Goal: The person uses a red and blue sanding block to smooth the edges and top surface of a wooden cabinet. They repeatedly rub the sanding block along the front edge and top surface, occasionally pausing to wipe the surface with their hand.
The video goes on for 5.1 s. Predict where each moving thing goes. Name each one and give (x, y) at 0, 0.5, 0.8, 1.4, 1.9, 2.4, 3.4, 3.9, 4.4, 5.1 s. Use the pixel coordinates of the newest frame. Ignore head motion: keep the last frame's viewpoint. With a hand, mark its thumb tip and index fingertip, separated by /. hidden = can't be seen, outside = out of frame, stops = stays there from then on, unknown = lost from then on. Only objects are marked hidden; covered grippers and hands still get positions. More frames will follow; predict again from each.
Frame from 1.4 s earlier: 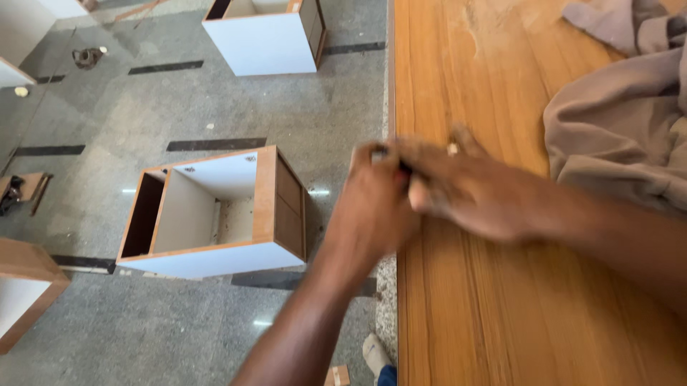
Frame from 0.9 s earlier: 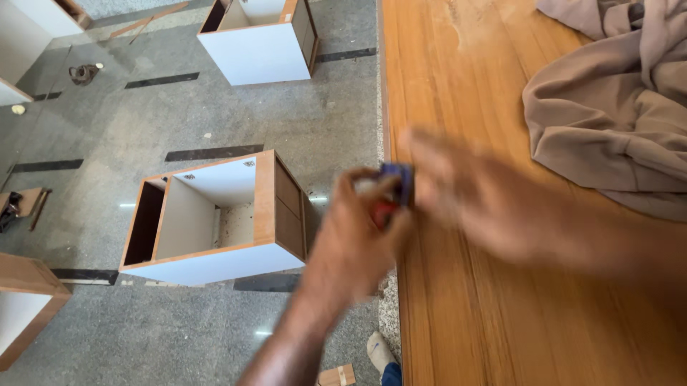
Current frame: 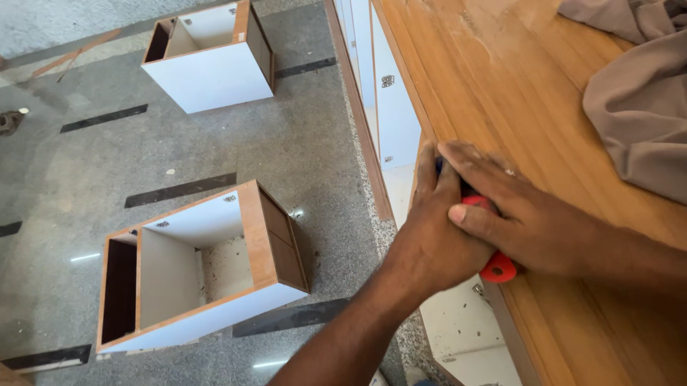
red and blue sanding block: (476, 214) (424, 118) (474, 218) (434, 90) (411, 69) (419, 56) outside outside outside (310, 8)
left hand: (497, 211)/(486, 153) (437, 115)/(435, 74) (494, 225)/(490, 152) (441, 86)/(448, 44) (422, 53)/(432, 20) (420, 49)/(421, 13) outside outside outside (320, 6)/outside
right hand: (458, 208)/(452, 149) (403, 77)/(402, 50) (464, 220)/(469, 159) (427, 82)/(427, 49) (400, 29)/(410, 7) (416, 29)/(421, 22) outside outside (380, 17)/outside outside

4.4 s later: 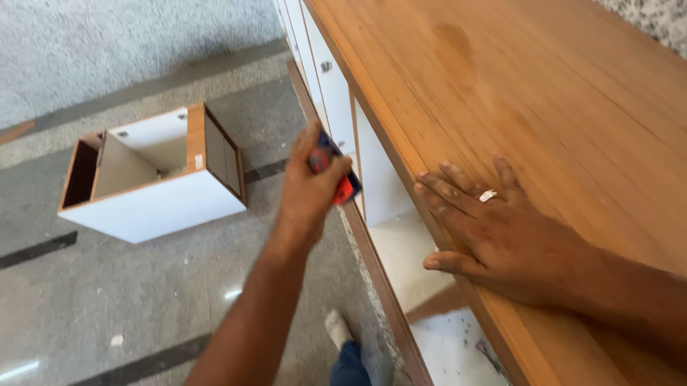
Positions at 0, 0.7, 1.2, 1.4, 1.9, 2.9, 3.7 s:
red and blue sanding block: (334, 169) (294, 198) (308, 185) (323, 188) (368, 210) (407, 159) (430, 200)
left hand: (348, 159)/(318, 121) (309, 196)/(290, 148) (323, 188)/(311, 136) (339, 192)/(328, 142) (388, 217)/(364, 152) (416, 144)/(418, 119) (444, 218)/(417, 157)
right hand: (431, 265)/(421, 184) (367, 145)/(393, 91) (371, 172)/(391, 112) (372, 183)/(388, 124) (417, 209)/(421, 155) (391, 122)/(383, 100) (429, 194)/(416, 157)

